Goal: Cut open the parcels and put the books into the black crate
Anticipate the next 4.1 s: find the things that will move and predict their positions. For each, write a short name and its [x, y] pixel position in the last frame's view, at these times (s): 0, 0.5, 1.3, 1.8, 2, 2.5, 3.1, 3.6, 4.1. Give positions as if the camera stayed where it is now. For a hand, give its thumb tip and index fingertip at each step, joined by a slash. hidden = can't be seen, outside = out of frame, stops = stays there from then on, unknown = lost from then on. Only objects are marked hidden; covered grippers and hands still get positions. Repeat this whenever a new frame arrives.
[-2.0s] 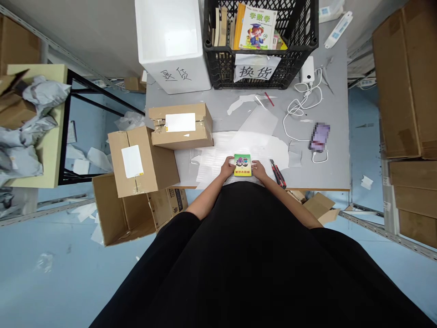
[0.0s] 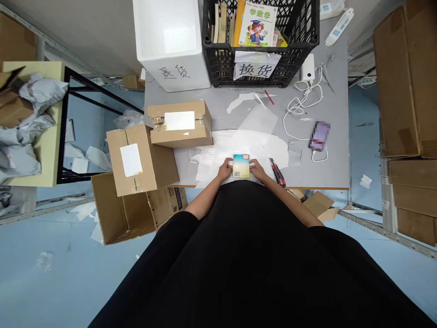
small green and yellow book: [241, 166] [241, 165] [248, 117] [259, 29] [255, 21] [252, 28] stops
left hand: [230, 171]/[233, 161] [233, 171]/[235, 164] [240, 122]/[238, 114] [247, 32]/[246, 22] [244, 26]/[243, 17] [245, 38]/[245, 26] [229, 143]/[231, 138] [216, 170]/[216, 162] [205, 166]/[205, 159]

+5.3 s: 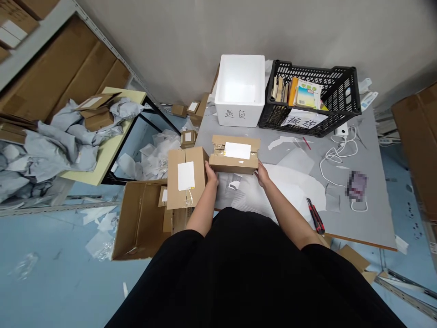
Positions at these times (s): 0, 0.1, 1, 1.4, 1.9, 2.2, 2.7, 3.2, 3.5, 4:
small oblong cardboard parcel: [235, 154] [234, 154] [300, 176] [303, 185] [299, 183] [298, 183] [296, 182] [294, 181] [296, 183] [296, 192]
left hand: [206, 162]/[212, 160] [207, 162]/[213, 161] [264, 181]/[271, 178] [269, 189]/[274, 189] [267, 189]/[272, 186] [267, 188]/[272, 186] [264, 188]/[268, 183] [267, 186]/[267, 180] [270, 184]/[271, 180] [274, 186]/[271, 194]

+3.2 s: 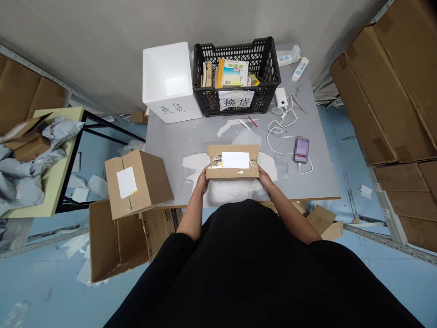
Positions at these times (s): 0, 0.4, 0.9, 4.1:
small oblong cardboard parcel: [233, 161] [233, 163] [235, 171] [234, 169]
left hand: [210, 172]/[210, 167] [210, 170]/[211, 166] [212, 171]/[213, 180] [211, 178]/[212, 171]
right hand: [255, 170]/[253, 163] [256, 163]/[251, 167] [256, 165]/[257, 176] unknown

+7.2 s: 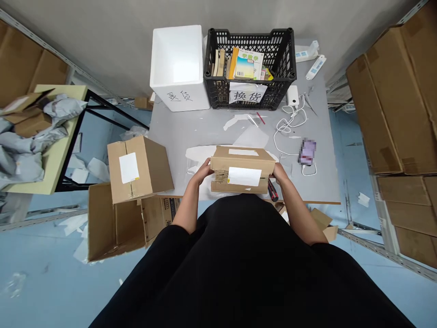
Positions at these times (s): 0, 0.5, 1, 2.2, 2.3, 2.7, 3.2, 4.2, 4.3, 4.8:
small oblong cardboard parcel: [241, 169] [237, 162] stops
red and black utility knife: [272, 190] [272, 190] [272, 190] [277, 171] [279, 161] [230, 157] [224, 157] [249, 159] [251, 158] [284, 160]
left hand: [216, 167]/[217, 161] [215, 160]/[219, 163] [215, 159]/[220, 160] [224, 168]/[216, 149] [224, 168]/[216, 149] [222, 168]/[209, 151] [221, 167]/[215, 155] stops
right hand: [266, 166]/[265, 166] [258, 160]/[255, 165] [260, 167]/[256, 167] [278, 175]/[279, 172] [278, 167]/[279, 162] [237, 162]/[234, 158] [232, 161]/[228, 159] [249, 161]/[245, 160] [252, 161]/[248, 160] [282, 164]/[274, 162]

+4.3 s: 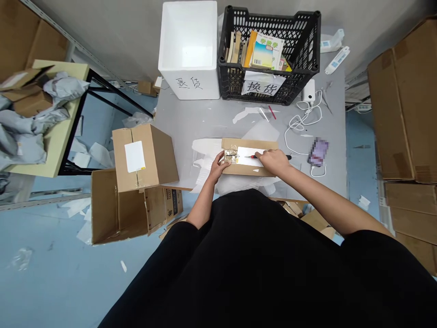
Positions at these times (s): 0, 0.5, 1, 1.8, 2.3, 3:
red and black utility knife: [270, 157] [301, 162] [300, 177] [293, 172] [291, 178] [290, 180]
left hand: [230, 163]/[225, 151] [230, 162]/[225, 151] [234, 163]/[223, 148] [266, 176]/[261, 155] [265, 176]/[260, 154] [258, 167]/[253, 155]
right hand: [264, 159]/[259, 158] [296, 165]/[287, 161] [295, 171]/[292, 165] [287, 167]/[283, 157] [286, 175]/[281, 164] [289, 179]/[288, 175]

